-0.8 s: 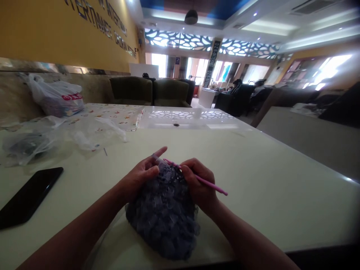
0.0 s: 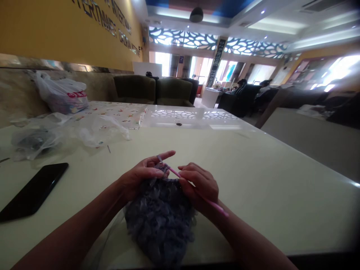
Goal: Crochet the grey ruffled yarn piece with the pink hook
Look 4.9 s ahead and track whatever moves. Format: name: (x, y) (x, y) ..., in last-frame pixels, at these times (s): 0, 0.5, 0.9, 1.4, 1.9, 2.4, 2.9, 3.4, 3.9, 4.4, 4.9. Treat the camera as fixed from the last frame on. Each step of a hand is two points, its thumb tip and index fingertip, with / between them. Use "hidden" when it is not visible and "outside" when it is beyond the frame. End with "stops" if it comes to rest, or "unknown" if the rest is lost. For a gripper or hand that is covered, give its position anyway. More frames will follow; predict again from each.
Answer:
grey ruffled crochet piece: (160, 219) (169, 224) (168, 207) (170, 217) (166, 209) (163, 203) (166, 212) (163, 205) (165, 214) (166, 210) (165, 215)
pink crochet hook: (196, 190) (190, 189) (203, 179) (199, 175) (202, 178) (200, 181) (186, 194) (197, 175) (196, 178) (197, 174) (184, 191)
left hand: (164, 174)/(174, 154) (178, 181)/(184, 168) (166, 162)/(174, 159) (168, 179)/(174, 162) (166, 176)/(167, 174) (163, 171)/(164, 170) (171, 176)/(175, 156) (164, 170)/(169, 151) (170, 174)/(176, 158) (166, 166)/(168, 144) (174, 173)/(172, 154)
right hand: (180, 178)/(178, 184) (175, 177)/(172, 176) (187, 168)/(183, 172) (184, 170)/(180, 176) (186, 175)/(180, 180) (181, 173)/(177, 178) (172, 179)/(176, 185) (184, 169)/(184, 178) (182, 170)/(184, 179) (184, 167)/(185, 177) (175, 175)/(176, 181)

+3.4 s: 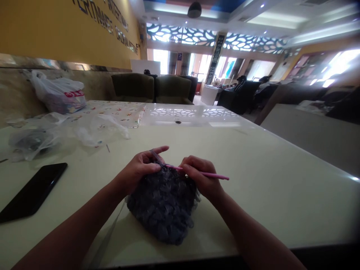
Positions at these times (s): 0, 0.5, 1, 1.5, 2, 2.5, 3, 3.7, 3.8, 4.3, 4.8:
grey ruffled crochet piece: (163, 203) (166, 212) (166, 208) (165, 213) (158, 210) (176, 225) (154, 191) (164, 199) (165, 204) (165, 212) (162, 186)
pink crochet hook: (197, 173) (196, 175) (197, 171) (184, 189) (202, 180) (194, 181) (158, 150) (169, 159) (177, 161) (178, 182) (194, 168)
left hand: (163, 168)/(169, 149) (169, 172)/(175, 156) (166, 164)/(167, 142) (174, 171)/(172, 152) (160, 170)/(172, 152) (177, 176)/(180, 171) (148, 148)/(150, 157) (159, 156)/(162, 163) (162, 159)/(164, 167) (166, 161)/(167, 174) (155, 153)/(162, 145)
right hand: (183, 166)/(184, 176) (182, 168)/(184, 177) (183, 165)/(185, 174) (174, 173)/(176, 178) (185, 171)/(187, 181) (174, 178)/(176, 180) (175, 172)/(177, 176) (168, 171)/(166, 165) (170, 169)/(166, 157) (165, 169)/(162, 164) (180, 160)/(173, 163)

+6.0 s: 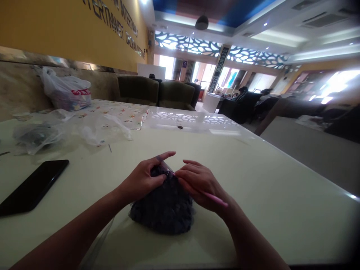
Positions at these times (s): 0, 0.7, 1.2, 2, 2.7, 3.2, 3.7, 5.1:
grey ruffled crochet piece: (163, 204) (164, 217) (168, 222) (167, 217) (162, 222) (169, 212) (170, 228) (162, 221)
pink crochet hook: (199, 191) (197, 194) (199, 188) (185, 194) (200, 183) (208, 183) (201, 187) (197, 192)
left hand: (165, 176)/(174, 155) (167, 174)/(172, 152) (172, 179)/(178, 161) (175, 174)/(173, 157) (170, 180)/(179, 164) (166, 166)/(171, 163) (175, 177)/(179, 161) (167, 178)/(171, 152)
right hand: (180, 179)/(174, 182) (180, 182)/(176, 182) (183, 176)/(181, 183) (176, 177)/(174, 179) (184, 177)/(181, 185) (192, 170)/(188, 176) (184, 176)/(178, 180) (179, 187)/(179, 185)

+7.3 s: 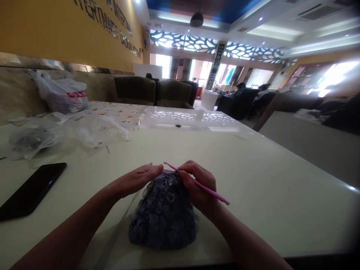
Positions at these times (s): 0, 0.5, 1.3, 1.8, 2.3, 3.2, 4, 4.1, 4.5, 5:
grey ruffled crochet piece: (164, 212) (162, 213) (172, 219) (153, 214) (158, 219) (153, 213) (165, 220) (167, 216) (164, 213) (155, 213)
pink crochet hook: (197, 183) (199, 178) (187, 194) (199, 179) (192, 191) (191, 192) (193, 188) (199, 184) (197, 179) (201, 183)
left hand: (163, 165)/(173, 174) (163, 175)/(169, 151) (170, 177)/(170, 152) (159, 171)/(167, 152) (166, 163)/(175, 161) (159, 175)/(170, 158) (169, 174)/(178, 176) (164, 167)/(171, 170) (166, 172)/(167, 148) (161, 176)/(167, 150)
right hand: (182, 172)/(178, 176) (184, 172)/(178, 176) (175, 178)/(176, 185) (183, 174)/(179, 182) (176, 180)/(175, 183) (175, 182)/(174, 187) (177, 175)/(174, 176) (183, 171)/(181, 176) (182, 172)/(178, 175) (183, 179)/(175, 185)

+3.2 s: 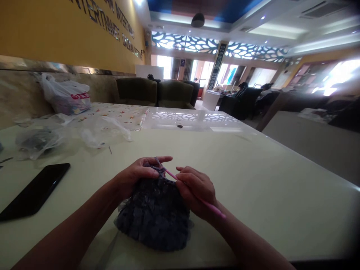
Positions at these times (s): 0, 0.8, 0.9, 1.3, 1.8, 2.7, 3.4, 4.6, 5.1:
grey ruffled crochet piece: (156, 213) (168, 221) (169, 216) (167, 214) (158, 214) (154, 214) (160, 222) (169, 221) (158, 218)
pink crochet hook: (193, 193) (196, 189) (202, 185) (200, 180) (204, 184) (200, 192) (194, 195) (188, 193) (201, 191)
left hand: (162, 176)/(172, 159) (172, 175)/(181, 176) (166, 167)/(173, 170) (168, 173)/(169, 149) (163, 177)/(170, 150) (161, 172)/(165, 146) (172, 174)/(174, 153) (177, 180)/(173, 156) (159, 177)/(173, 157)
right hand: (178, 182)/(177, 188) (180, 175)/(177, 176) (186, 171)/(183, 176) (185, 172)/(181, 176) (186, 180)/(177, 186) (181, 182)/(177, 184) (176, 182)/(175, 185) (176, 177)/(179, 186) (184, 179)/(182, 187)

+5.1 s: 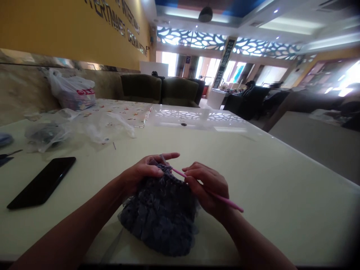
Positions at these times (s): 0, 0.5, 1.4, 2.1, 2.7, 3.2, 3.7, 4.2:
grey ruffled crochet piece: (161, 214) (173, 225) (164, 210) (176, 224) (163, 216) (170, 223) (158, 213) (175, 227)
pink crochet hook: (205, 189) (195, 191) (208, 183) (190, 197) (202, 181) (196, 188) (205, 191) (196, 191)
left hand: (163, 174)/(177, 154) (184, 187)/(192, 173) (169, 175)/(173, 145) (176, 175)/(174, 151) (173, 173)/(175, 148) (180, 179)/(177, 153) (166, 173)/(176, 153) (184, 185)/(191, 176)
right hand: (188, 177)/(186, 185) (179, 178)/(178, 175) (189, 179)/(181, 184) (179, 179)/(182, 188) (188, 173)/(187, 183) (177, 177)/(180, 185) (187, 177)/(185, 185) (182, 176)/(179, 175)

